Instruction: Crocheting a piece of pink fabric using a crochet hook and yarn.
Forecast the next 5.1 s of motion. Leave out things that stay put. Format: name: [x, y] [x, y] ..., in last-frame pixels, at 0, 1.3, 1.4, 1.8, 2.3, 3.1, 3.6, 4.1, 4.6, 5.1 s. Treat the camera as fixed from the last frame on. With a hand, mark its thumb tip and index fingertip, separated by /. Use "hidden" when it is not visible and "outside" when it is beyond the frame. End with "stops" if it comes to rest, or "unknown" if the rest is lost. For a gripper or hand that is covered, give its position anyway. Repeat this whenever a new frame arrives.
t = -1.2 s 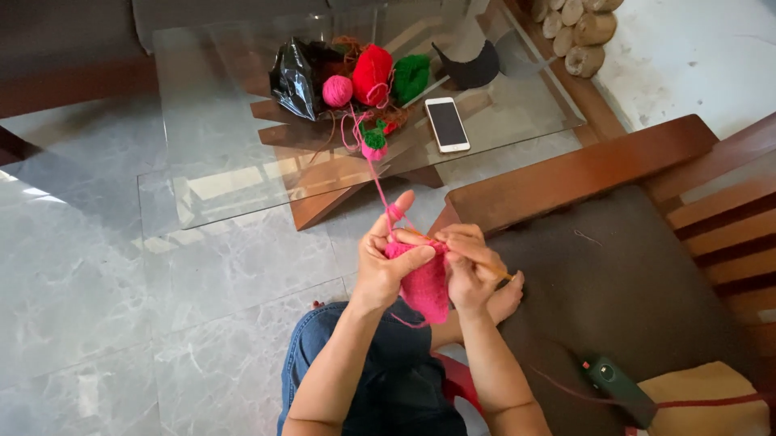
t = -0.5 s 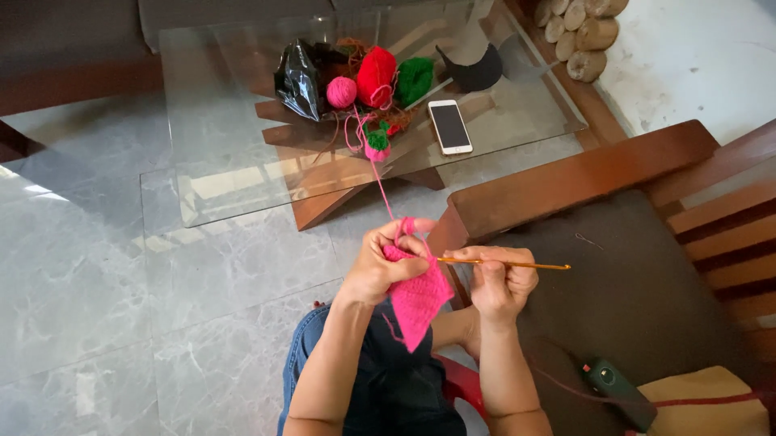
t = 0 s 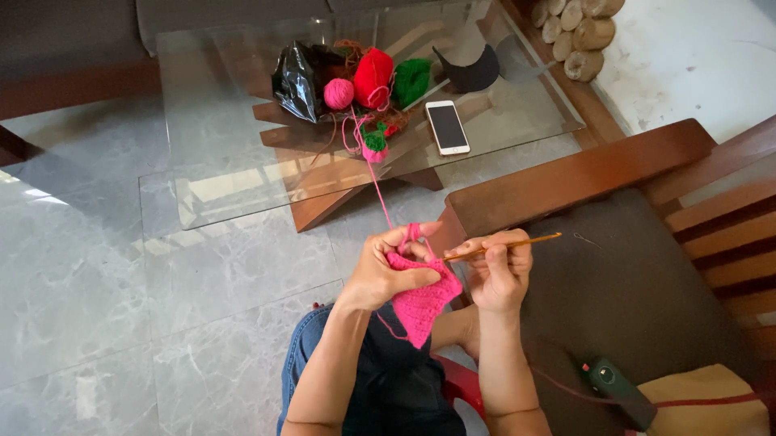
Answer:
pink crocheted fabric piece: [423, 297] [475, 300] [479, 305] [449, 287] [435, 280] [425, 267] [422, 274] [433, 276] [415, 287] [414, 287]
orange-gold crochet hook: [501, 247] [512, 239] [518, 244] [508, 246] [489, 269] [468, 268] [480, 256] [483, 245] [498, 242] [499, 270]
left hand: [438, 281]/[437, 228] [426, 250]/[413, 249] [416, 238]/[407, 239] [436, 297]/[397, 187] [457, 271]/[401, 191] [450, 267]/[378, 192] [441, 261]/[381, 184] [454, 275]/[409, 192] [440, 276]/[420, 201] [436, 265]/[414, 202]
right hand: [500, 245]/[489, 246] [507, 238]/[500, 246] [517, 240]/[510, 248] [490, 241]/[486, 251] [482, 254]/[463, 251] [452, 259]/[461, 256] [459, 245]/[460, 246] [482, 242]/[477, 240] [496, 241]/[491, 243] [477, 262]/[459, 260]

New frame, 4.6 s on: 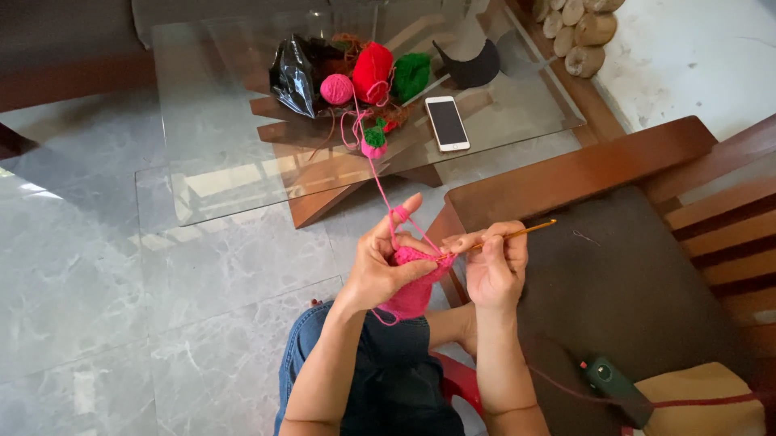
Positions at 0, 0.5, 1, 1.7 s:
orange-gold crochet hook: [497, 239] [498, 267] [463, 271] [499, 250]
right hand: [495, 238]/[491, 240] [477, 258]/[458, 257] [445, 263]/[454, 260] [489, 247]/[487, 257]

